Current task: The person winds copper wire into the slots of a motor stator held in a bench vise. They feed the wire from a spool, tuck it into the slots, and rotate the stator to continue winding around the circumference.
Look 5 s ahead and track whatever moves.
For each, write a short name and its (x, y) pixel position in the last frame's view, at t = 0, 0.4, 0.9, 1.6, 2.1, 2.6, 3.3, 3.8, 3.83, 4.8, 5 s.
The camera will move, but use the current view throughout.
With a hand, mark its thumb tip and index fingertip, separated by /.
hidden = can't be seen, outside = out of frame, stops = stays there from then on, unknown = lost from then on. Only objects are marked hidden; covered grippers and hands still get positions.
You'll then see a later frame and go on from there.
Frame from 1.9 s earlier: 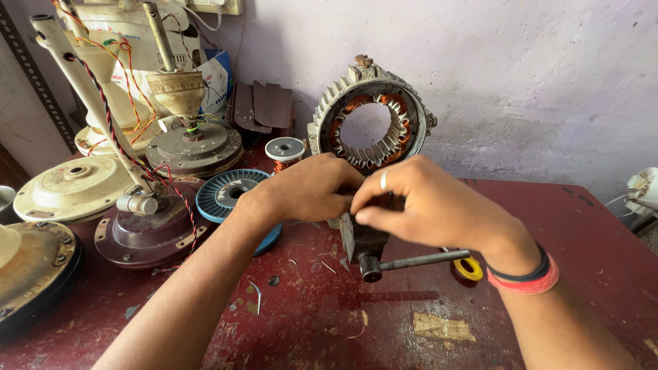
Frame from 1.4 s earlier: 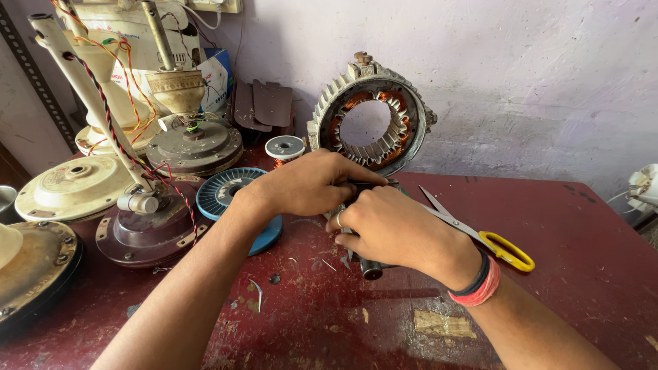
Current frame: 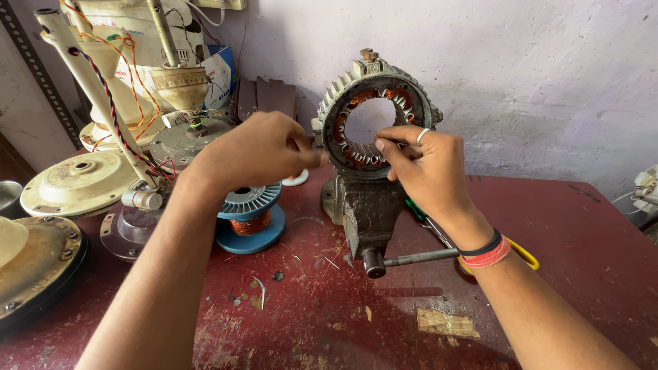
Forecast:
thin copper wire strand: (352, 147) (365, 146) (368, 143) (365, 142) (358, 190) (337, 175) (327, 176) (330, 171) (330, 171) (356, 163) (358, 164)
left hand: (325, 158)/(308, 161) (301, 112)/(319, 109) (313, 94)/(353, 113) (306, 95)/(358, 118) (301, 89)/(358, 118) (298, 89)/(357, 125) (293, 87)/(356, 123) (284, 86)/(356, 119) (284, 86)/(355, 119) (290, 90)/(356, 118) (290, 89)/(357, 117)
right hand: (380, 143)/(377, 137) (378, 141)/(375, 132) (375, 141)/(372, 132) (372, 140)/(372, 129) (379, 156)/(379, 148) (323, 190)/(340, 184) (314, 221)/(312, 190) (309, 219)/(308, 182) (309, 219)/(308, 181) (355, 168)/(363, 158) (359, 164)/(364, 158)

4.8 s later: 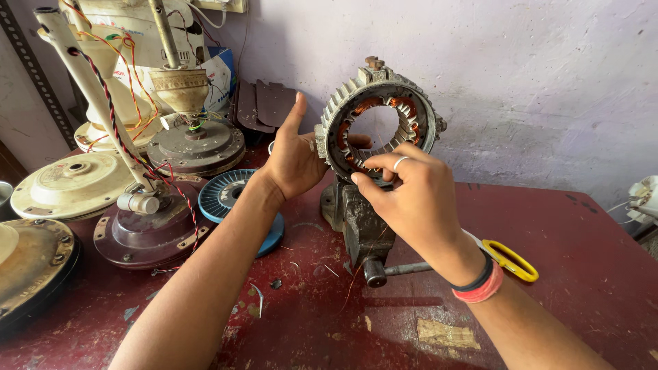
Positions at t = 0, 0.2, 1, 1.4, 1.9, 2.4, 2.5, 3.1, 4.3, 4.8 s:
thin copper wire strand: (360, 171) (361, 171) (377, 233) (376, 230) (375, 236) (388, 285) (378, 303) (398, 306) (387, 175) (373, 166)
left hand: (294, 95)/(360, 124) (294, 94)/(361, 124) (296, 96)/(354, 133) (313, 124)/(351, 135) (313, 152)/(336, 145) (315, 174)/(350, 151) (323, 178)/(354, 151) (360, 180)/(348, 141) (369, 166)/(353, 138) (364, 163)/(353, 142)
right hand: (359, 176)/(367, 166) (363, 172)/(368, 166) (366, 176)/(370, 175) (366, 177)/(371, 175) (370, 188)/(374, 181) (394, 225)/(401, 225) (401, 231)/(412, 243) (410, 251)/(434, 270) (419, 201)/(403, 177) (380, 177)/(379, 169)

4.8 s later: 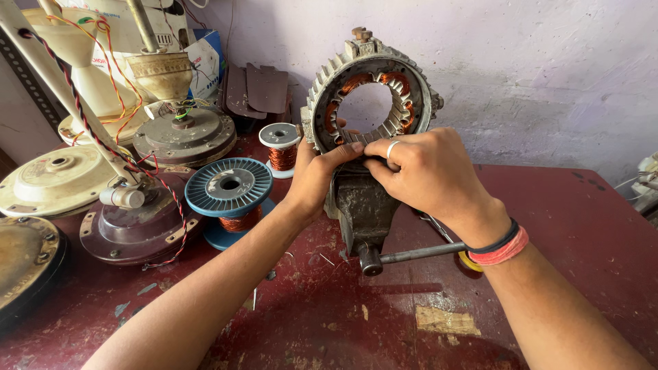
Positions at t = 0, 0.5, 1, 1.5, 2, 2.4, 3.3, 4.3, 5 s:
thin copper wire strand: (364, 150) (365, 152) (364, 151) (370, 151) (383, 148) (378, 154) (370, 155) stops
left hand: (354, 148)/(343, 125) (358, 148)/(346, 127) (357, 152)/(344, 124) (362, 151)/(348, 127) (369, 158)/(344, 128) (366, 155)/(345, 128) (359, 154)/(344, 130) stops
right hand: (370, 162)/(369, 153) (370, 163)/(372, 161) (377, 160)/(367, 144) (378, 157)/(375, 151) (390, 143)/(389, 143) (424, 111)/(467, 88) (379, 157)/(385, 112) (379, 159)/(380, 124) (375, 158)/(379, 125)

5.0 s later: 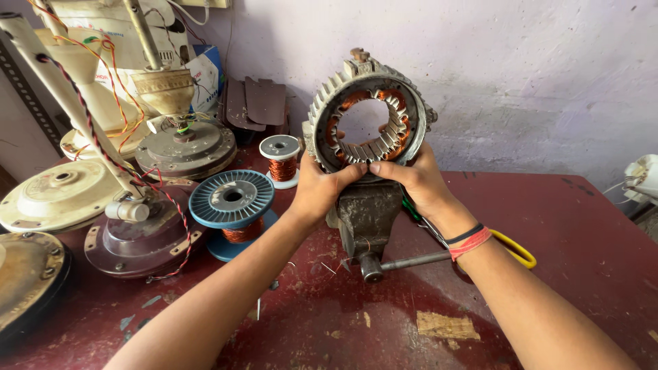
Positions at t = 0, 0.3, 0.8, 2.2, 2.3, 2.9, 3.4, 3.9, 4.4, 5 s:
thin copper wire strand: (368, 166) (369, 172) (359, 194) (375, 198) (389, 209) (402, 208) (402, 209) (400, 211) (383, 210) (390, 207)
left hand: (361, 168)/(344, 136) (362, 168)/(344, 139) (362, 170)/(348, 144) (362, 170)/(346, 147) (364, 170)/(349, 147) (361, 170)/(350, 150) (360, 171)/(350, 151) (360, 170)/(353, 150) (361, 169)/(349, 148) (361, 171)/(346, 141)
right hand: (375, 167)/(376, 136) (404, 169)/(428, 160) (309, 246)/(324, 218) (376, 220)/(381, 209) (404, 228)/(400, 217) (423, 220)/(417, 212) (425, 225)/(419, 218) (421, 228)/(415, 226) (424, 175)/(472, 132) (371, 164)/(378, 117)

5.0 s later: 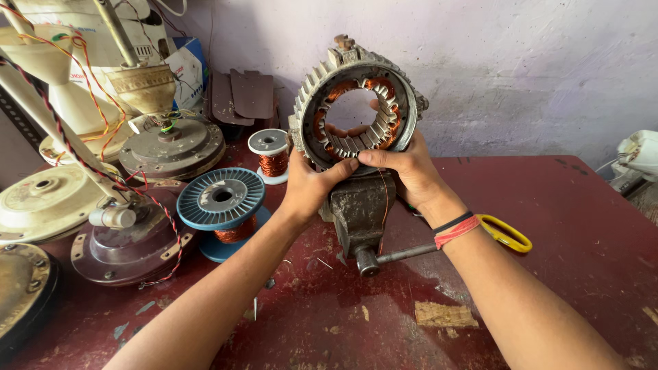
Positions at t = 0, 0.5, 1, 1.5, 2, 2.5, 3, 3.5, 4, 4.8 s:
thin copper wire strand: (387, 200) (388, 202) (385, 203) (385, 203) (384, 204) (383, 203) (383, 204) (385, 204) (377, 170) (363, 217)
right hand: (364, 158)/(370, 107) (365, 163)/(367, 117) (367, 162)/(368, 112) (371, 160)/(372, 119) (368, 164)/(369, 132) (370, 164)/(365, 128) (369, 165)/(368, 120) (381, 181)/(404, 179) (382, 189)/(391, 188) (357, 322)/(363, 317)

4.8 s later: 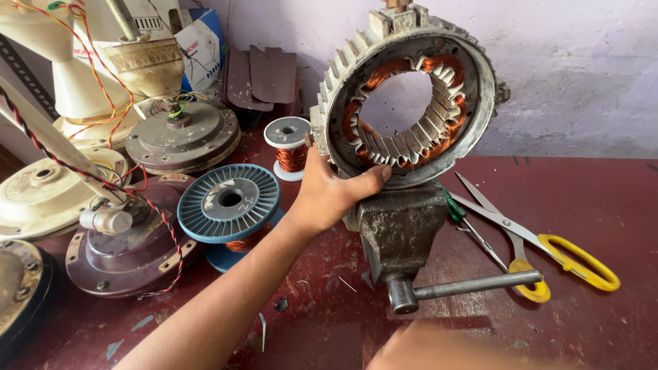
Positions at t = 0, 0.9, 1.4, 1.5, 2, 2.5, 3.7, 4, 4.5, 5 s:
thin copper wire strand: (403, 242) (393, 213) (332, 296) (338, 293) (332, 308) (332, 309) hidden hidden hidden hidden
left hand: (386, 173)/(371, 136) (385, 173)/(370, 138) (381, 170)/(367, 135) (382, 170)/(367, 135) (383, 170)/(365, 119) (385, 172)/(367, 130) (382, 177)/(374, 130) (380, 168)/(361, 121) (385, 173)/(364, 126) (386, 176)/(364, 133)
right hand: outside/(397, 369) (411, 269)/(428, 271) unknown

